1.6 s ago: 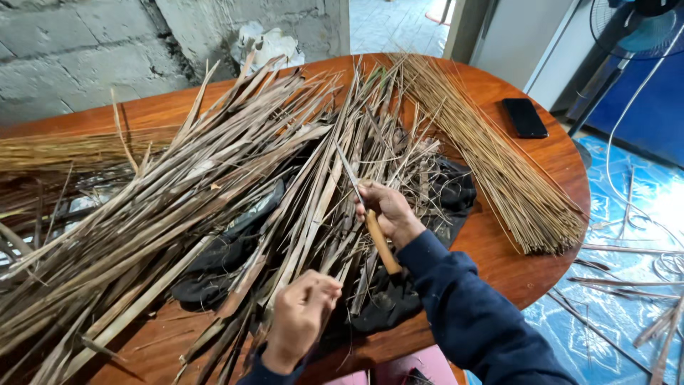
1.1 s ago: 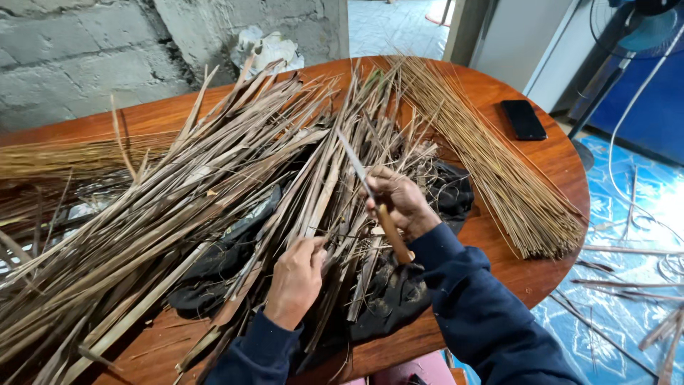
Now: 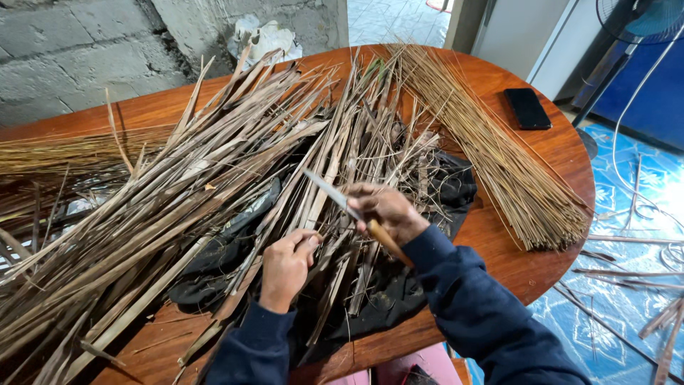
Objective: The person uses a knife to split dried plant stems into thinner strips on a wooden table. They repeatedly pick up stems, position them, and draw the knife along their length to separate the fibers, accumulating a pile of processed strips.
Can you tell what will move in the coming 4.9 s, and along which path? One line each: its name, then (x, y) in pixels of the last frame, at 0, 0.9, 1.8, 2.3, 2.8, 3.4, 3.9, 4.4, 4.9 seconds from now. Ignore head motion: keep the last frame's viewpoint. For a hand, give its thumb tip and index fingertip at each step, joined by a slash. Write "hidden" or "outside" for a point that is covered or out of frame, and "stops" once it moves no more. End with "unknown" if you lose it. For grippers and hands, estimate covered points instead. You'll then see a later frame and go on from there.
knife with orange handle: (361, 219) (387, 197) (341, 241) (390, 192) (334, 250) (397, 187) (325, 269) (382, 194) (357, 221)
thin yellow palm midrib: (331, 227) (342, 223) (316, 235) (321, 232) (309, 240) (312, 241) (297, 251) (330, 233) (323, 242)
left hand: (315, 241)/(322, 241) (299, 255)/(311, 264) (302, 243)/(311, 240) (264, 275)/(273, 277) (295, 257)/(301, 255) (238, 300)/(248, 300) (291, 265)/(292, 265) (282, 278)/(291, 283) (294, 272)/(306, 269)
right hand: (352, 202)/(345, 192) (379, 175)/(373, 166) (331, 224)/(321, 213) (388, 165)/(376, 161) (320, 235)/(312, 229) (391, 162)/(393, 167) (303, 254)/(297, 246) (381, 175)/(374, 167) (350, 207)/(338, 194)

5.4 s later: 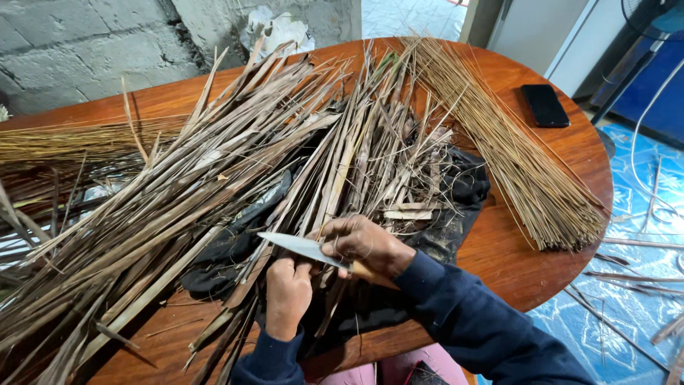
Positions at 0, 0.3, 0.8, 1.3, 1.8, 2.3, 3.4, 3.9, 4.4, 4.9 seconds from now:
knife with orange handle: (337, 262) (366, 223) (370, 213) (336, 264) (379, 208) (396, 194) (340, 262) (381, 215) (371, 203) (380, 214)
thin yellow palm midrib: (312, 244) (333, 236) (329, 232) (310, 251) (329, 242) (341, 233) (315, 241) (330, 240) (310, 242) (256, 299)
left hand: (306, 264)/(300, 281) (305, 265)/(316, 269) (296, 260)/(300, 257) (294, 270)/(295, 280) (281, 285)/(286, 281) (298, 272)/(305, 271) (304, 269)/(315, 264) (295, 269)/(309, 269) (272, 281)/(281, 267) (295, 296)/(306, 281)
right hand: (321, 253)/(307, 243) (354, 203)/(347, 201) (367, 191)/(359, 189) (319, 251)/(307, 245) (376, 187)/(366, 184) (395, 173)/(389, 170) (329, 253)/(306, 233) (365, 198)/(362, 190) (371, 204)/(362, 175) (378, 223)/(377, 232)

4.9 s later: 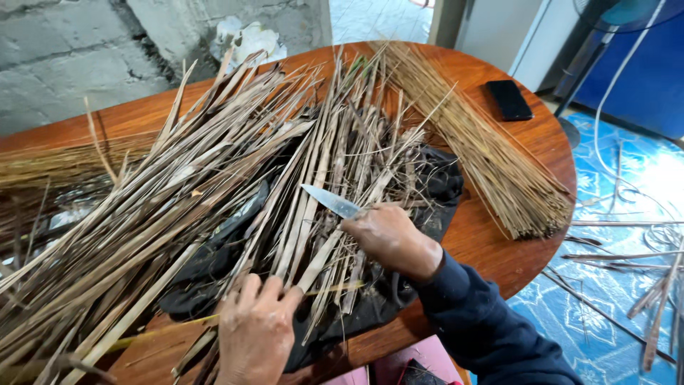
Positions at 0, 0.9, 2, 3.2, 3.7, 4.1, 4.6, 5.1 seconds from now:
knife with orange handle: (361, 216) (363, 223) (363, 223) (363, 223) (362, 221) (359, 203) (402, 183) (348, 188)
thin yellow palm midrib: (240, 313) (216, 208) (490, 144) hidden hidden hidden hidden hidden
left hand: (281, 306)/(291, 290) (335, 255)/(346, 252) (328, 252)/(319, 247) (321, 254)/(316, 250) (273, 241)/(263, 235) (287, 229)/(272, 218) (326, 259)/(331, 241) (266, 226)/(265, 227)
right hand: (360, 225)/(359, 234) (371, 287)/(355, 263) (509, 171)/(506, 153) (370, 146)/(354, 132) (367, 240)/(357, 217) (369, 218)/(352, 202) (420, 190)/(398, 186) (349, 196)/(344, 179)

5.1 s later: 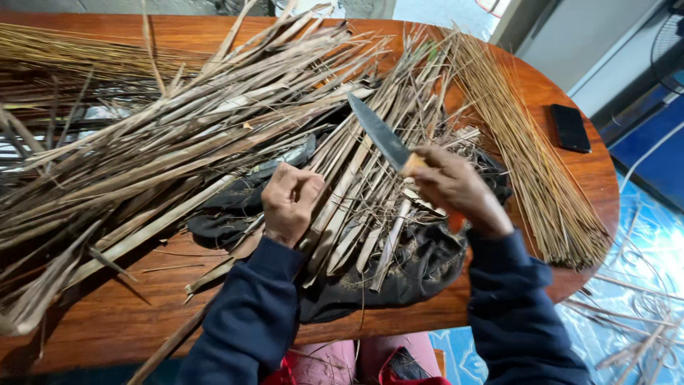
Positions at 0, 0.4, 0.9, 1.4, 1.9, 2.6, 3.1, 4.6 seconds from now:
knife with orange handle: (409, 164) (409, 172) (430, 171) (412, 183) (409, 183) (404, 187) stops
long dried palm leaf: hidden hidden hidden hidden hidden (265, 109) (394, 174) (405, 121)
left hand: (320, 177)/(318, 178) (294, 166)/(298, 173) (203, 130)/(211, 142) (169, 121)/(172, 117) (213, 137)/(210, 141) (254, 124)/(251, 116) (513, 232)/(512, 209) (375, 210)/(382, 208)
right hand: (411, 172)/(407, 154) (392, 179)/(387, 170) (411, 172)/(407, 168) (390, 189)/(398, 191) (386, 188)/(390, 184) (382, 193)/(386, 189) (401, 197)/(397, 191) (382, 189)/(386, 192)

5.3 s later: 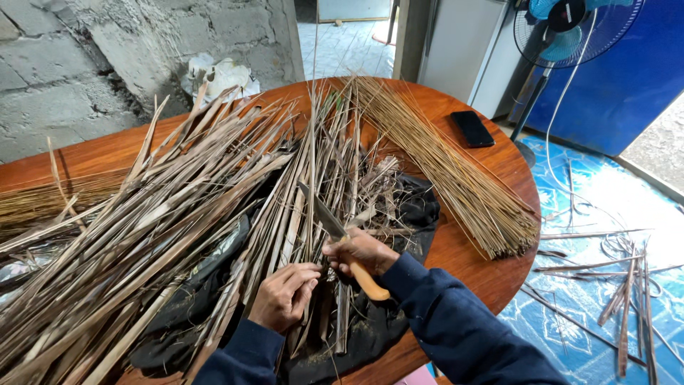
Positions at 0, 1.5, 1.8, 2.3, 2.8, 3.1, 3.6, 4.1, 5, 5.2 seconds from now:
knife with orange handle: (343, 241) (339, 262) (332, 273) (327, 280) (328, 280) (328, 279) (334, 274) (325, 277) (329, 275) (341, 254)
long dried palm leaf: (313, 160) (277, 184) (259, 177) (253, 166) (262, 166) (265, 164) (307, 153) (245, 164) (299, 168) (329, 175)
left hand: (312, 280)/(319, 277) (277, 258)/(266, 237) (271, 252)/(265, 241) (260, 245)/(259, 249) (260, 247)/(260, 250) (261, 247)/(258, 251) (273, 253)/(269, 256) (254, 248)/(257, 250) (273, 255)/(271, 258) (297, 263)/(296, 263)
right hand: (322, 250)/(330, 248) (327, 251)/(318, 249) (317, 264)/(308, 258) (311, 275)/(303, 268) (313, 275)/(302, 269) (310, 275)/(300, 268) (318, 268)/(307, 260) (312, 272)/(300, 263) (311, 269)/(297, 247) (329, 237)/(320, 214)

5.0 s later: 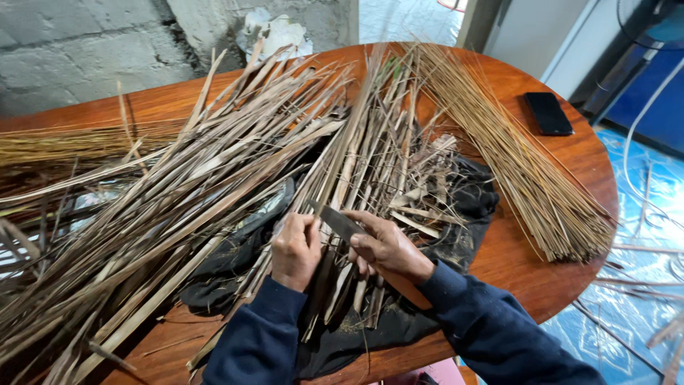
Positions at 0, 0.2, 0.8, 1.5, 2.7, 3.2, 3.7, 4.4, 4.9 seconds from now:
knife with orange handle: (370, 248) (385, 229) (405, 209) (455, 184) (371, 243) (374, 240) (373, 238) (397, 226) (391, 233)
long dried palm leaf: (353, 134) (383, 145) (410, 150) (295, 143) (373, 147) (328, 152) (333, 155) hidden hidden
left hand: (316, 220)/(314, 222) (338, 231)/(337, 231) (337, 236)/(332, 230) (259, 207)/(256, 209) (333, 231)/(332, 234) (327, 228)/(330, 230) (330, 231)/(332, 229) (332, 237)/(328, 223) (216, 212)/(214, 208)
right hand: (353, 239)/(341, 215) (375, 210)/(368, 185) (403, 182)/(400, 164) (456, 163)/(461, 143) (357, 237)/(351, 216) (358, 232)/(356, 218) (355, 228)/(358, 217) (383, 207)/(382, 184) (375, 210)/(371, 197)

